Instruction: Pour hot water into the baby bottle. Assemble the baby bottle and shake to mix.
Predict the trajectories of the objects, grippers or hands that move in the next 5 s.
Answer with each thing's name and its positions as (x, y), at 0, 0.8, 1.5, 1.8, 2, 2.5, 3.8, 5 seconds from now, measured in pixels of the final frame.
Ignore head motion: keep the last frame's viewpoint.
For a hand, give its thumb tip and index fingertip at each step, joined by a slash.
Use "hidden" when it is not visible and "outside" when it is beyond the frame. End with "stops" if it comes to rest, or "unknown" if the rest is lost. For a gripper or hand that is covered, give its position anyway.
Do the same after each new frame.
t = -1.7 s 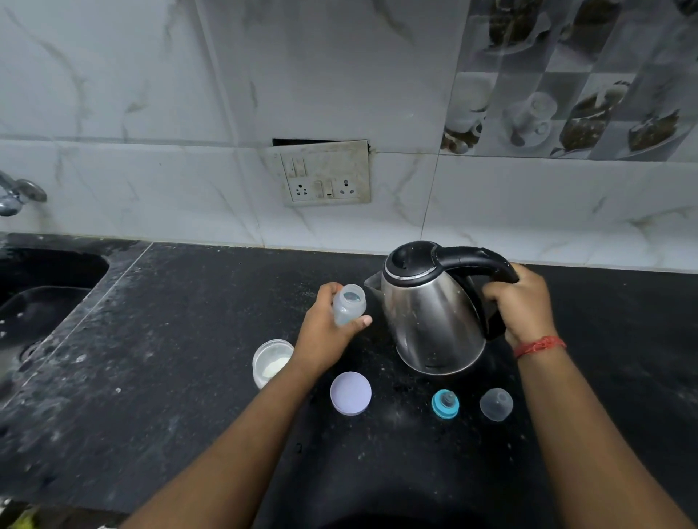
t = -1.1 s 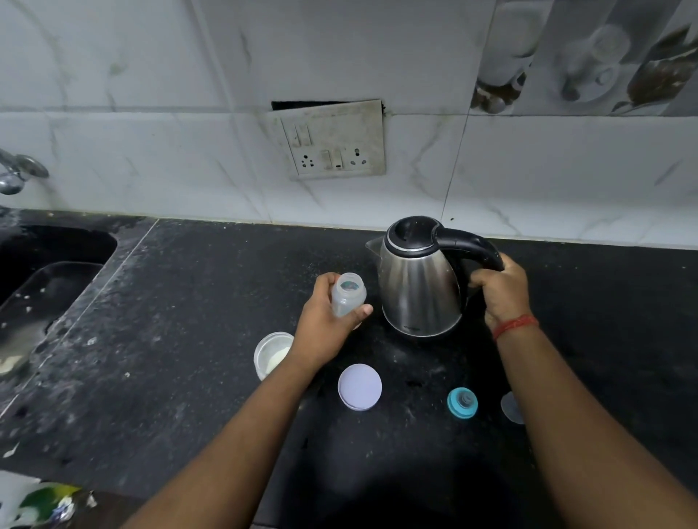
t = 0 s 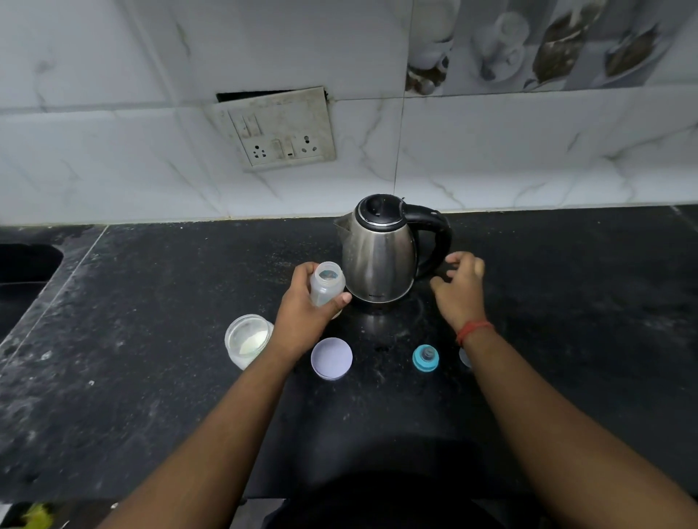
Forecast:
clear baby bottle: (326, 286) (342, 332) (346, 322) (347, 317) (345, 314) (351, 305) (362, 303) (361, 301)
blue bottle ring with nipple: (425, 357) (423, 359) (367, 286) (356, 289) (353, 288) (356, 279) (366, 277) (371, 273)
left hand: (348, 295)/(324, 272) (363, 344)/(340, 315) (369, 334)/(345, 301) (368, 327)/(346, 292) (364, 320)/(348, 286) (371, 313)/(352, 281) (386, 311)/(364, 273) (383, 309)/(362, 275)
right hand: (436, 280)/(444, 262) (420, 372)/(425, 352) (364, 302)/(371, 267) (350, 307)/(356, 268) (346, 307)/(353, 265) (342, 292)/(376, 234) (370, 282)/(384, 221) (357, 285)/(370, 262)

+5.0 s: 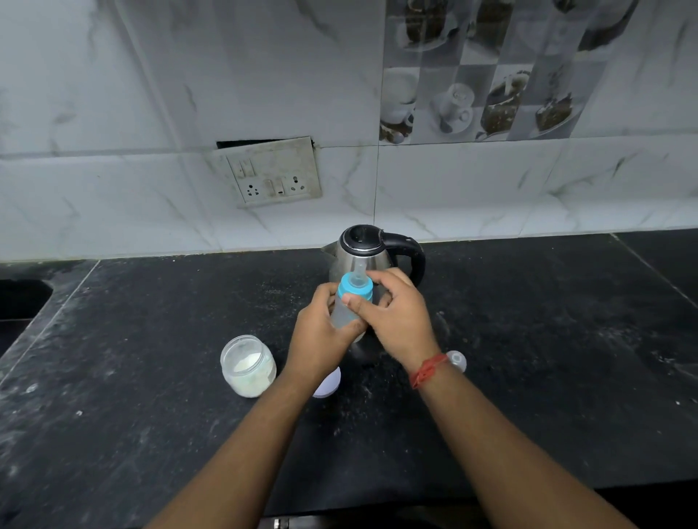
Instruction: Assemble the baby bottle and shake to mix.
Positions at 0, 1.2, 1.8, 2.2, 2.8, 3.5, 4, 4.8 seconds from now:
clear baby bottle: (348, 313) (360, 314) (357, 330) (359, 345) (360, 328) (344, 308) (353, 309) (371, 340)
blue bottle ring with nipple: (356, 287) (369, 282) (364, 304) (366, 322) (368, 305) (355, 289) (363, 286) (380, 310)
clear dome bottle cap: (456, 361) hidden hidden (449, 364) (392, 276) (364, 276) (373, 274) (385, 291)
left hand: (367, 319)/(348, 290) (373, 320)/(370, 288) (374, 334)/(361, 305) (379, 349)/(362, 321) (375, 334)/(362, 304) (365, 314)/(354, 287) (374, 313)/(364, 288) (386, 339)/(379, 317)
right hand: (344, 297)/(355, 278) (349, 296)/(346, 279) (392, 293)/(395, 292) (447, 368)/(453, 349) (393, 279)/(395, 253) (359, 287)/(361, 254) (367, 284)/(373, 250) (369, 331)/(385, 274)

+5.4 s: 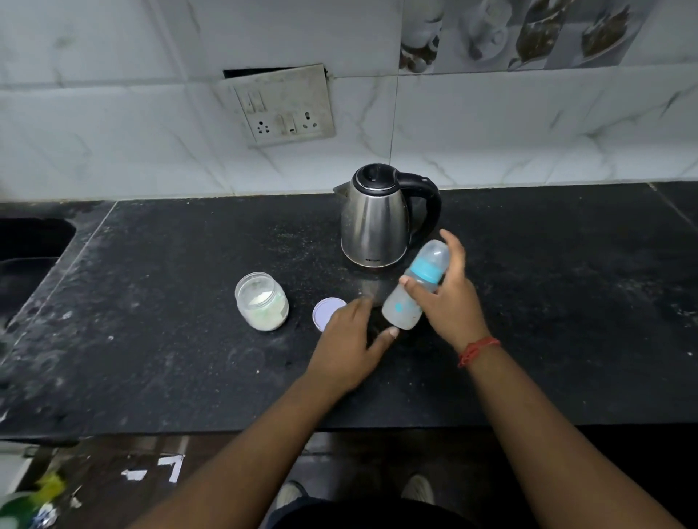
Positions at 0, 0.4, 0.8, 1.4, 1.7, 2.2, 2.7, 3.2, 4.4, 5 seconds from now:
clear baby bottle: (409, 299) (428, 313) (418, 319) (420, 334) (434, 313) (442, 306) (440, 297) (436, 301) (444, 296) (429, 313)
blue bottle ring with nipple: (426, 270) (451, 286) (441, 293) (438, 305) (462, 289) (473, 289) (474, 285) (470, 285) (480, 285) (452, 287)
clear dome bottle cap: (435, 254) (461, 272) (452, 278) (448, 290) (476, 278) (491, 282) (491, 279) (486, 279) (496, 280) (464, 273)
left hand: (395, 327)/(375, 297) (370, 382)/(347, 348) stops
right hand: (405, 280)/(440, 232) (428, 288)/(463, 254) (421, 298)/(451, 262) (428, 305)/(453, 276) (444, 290)/(470, 269) (454, 288)/(481, 270) (452, 280)/(475, 267) (446, 282)/(471, 267) (457, 275)/(482, 269) (442, 282)/(465, 265)

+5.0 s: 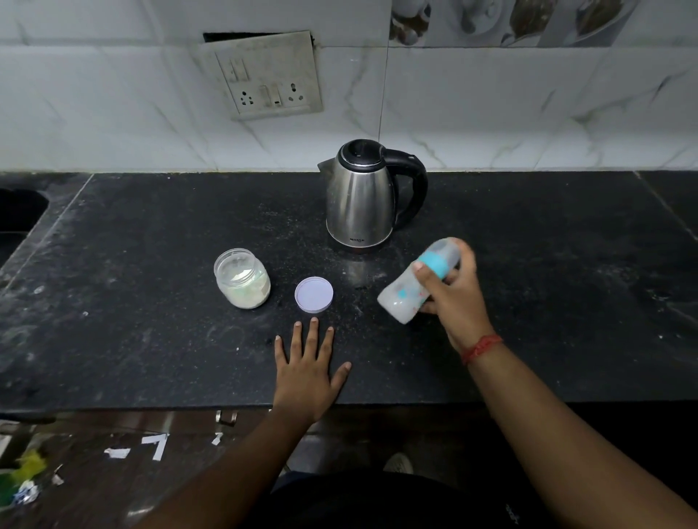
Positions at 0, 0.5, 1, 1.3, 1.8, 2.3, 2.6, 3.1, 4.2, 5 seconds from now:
clear baby bottle: (410, 291) (411, 284) (405, 282) (420, 270) (428, 267) (425, 279) (426, 279) (433, 277) (409, 305) (415, 300)
blue bottle ring with nipple: (433, 265) (439, 262) (433, 262) (456, 258) (465, 259) (459, 267) (460, 266) (467, 266) (428, 278) (441, 277)
clear dome bottle cap: (446, 251) (453, 251) (448, 253) (470, 252) (480, 254) (475, 261) (476, 261) (484, 261) (438, 263) (453, 266)
right hand: (423, 260)/(448, 243) (423, 257)/(448, 245) (415, 257)/(441, 246) (432, 249)/(454, 243) (441, 249)/(465, 245) (436, 259)/(461, 252) (438, 258)/(462, 252) (443, 258)/(468, 251) (419, 273)/(444, 251) (426, 270)/(451, 257)

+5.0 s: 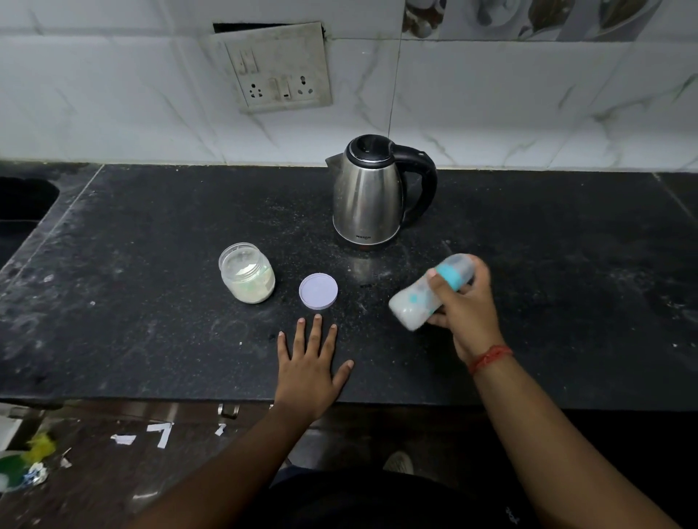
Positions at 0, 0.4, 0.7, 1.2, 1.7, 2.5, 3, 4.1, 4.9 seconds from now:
clear baby bottle: (421, 300) (426, 295) (409, 306) (416, 315) (413, 309) (412, 314) (407, 319) (422, 305) (428, 301)
blue bottle ring with nipple: (448, 277) (457, 276) (429, 278) (434, 287) (432, 281) (431, 285) (424, 290) (445, 279) (458, 280)
clear dome bottle cap: (461, 266) (472, 267) (440, 264) (445, 274) (444, 266) (440, 271) (432, 276) (458, 265) (472, 269)
right hand: (433, 270)/(459, 257) (439, 268)/(467, 258) (421, 273)/(445, 253) (425, 284)/(450, 263) (423, 278)/(447, 257) (421, 281)/(445, 260) (413, 287)/(436, 263) (435, 275)/(458, 255) (441, 275)/(468, 260)

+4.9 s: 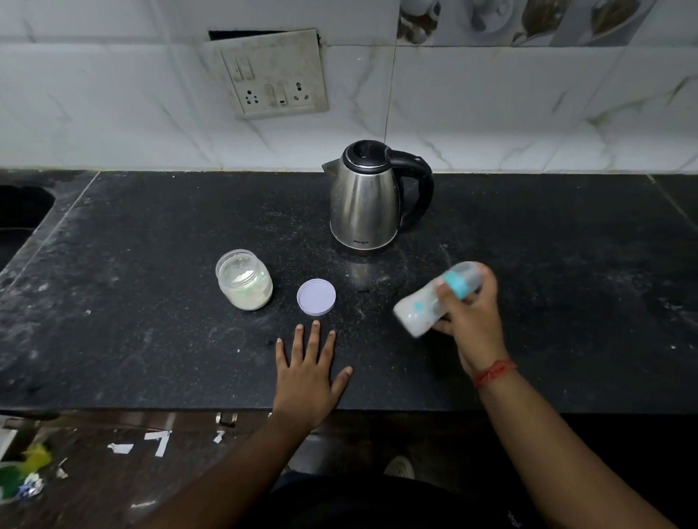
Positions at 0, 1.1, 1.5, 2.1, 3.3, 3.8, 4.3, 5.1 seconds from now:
clear baby bottle: (426, 307) (439, 297) (413, 326) (419, 313) (421, 286) (410, 300) (409, 301) (410, 312)
blue bottle ring with nipple: (456, 285) (474, 284) (434, 298) (443, 287) (449, 263) (434, 273) (435, 274) (426, 280)
clear dome bottle cap: (470, 274) (489, 279) (445, 286) (455, 274) (463, 251) (447, 260) (448, 260) (435, 264)
right hand: (439, 280)/(465, 265) (452, 275)/(478, 270) (419, 294)/(446, 275) (427, 284)/(453, 265) (434, 258)/(461, 244) (423, 271)/(448, 251) stops

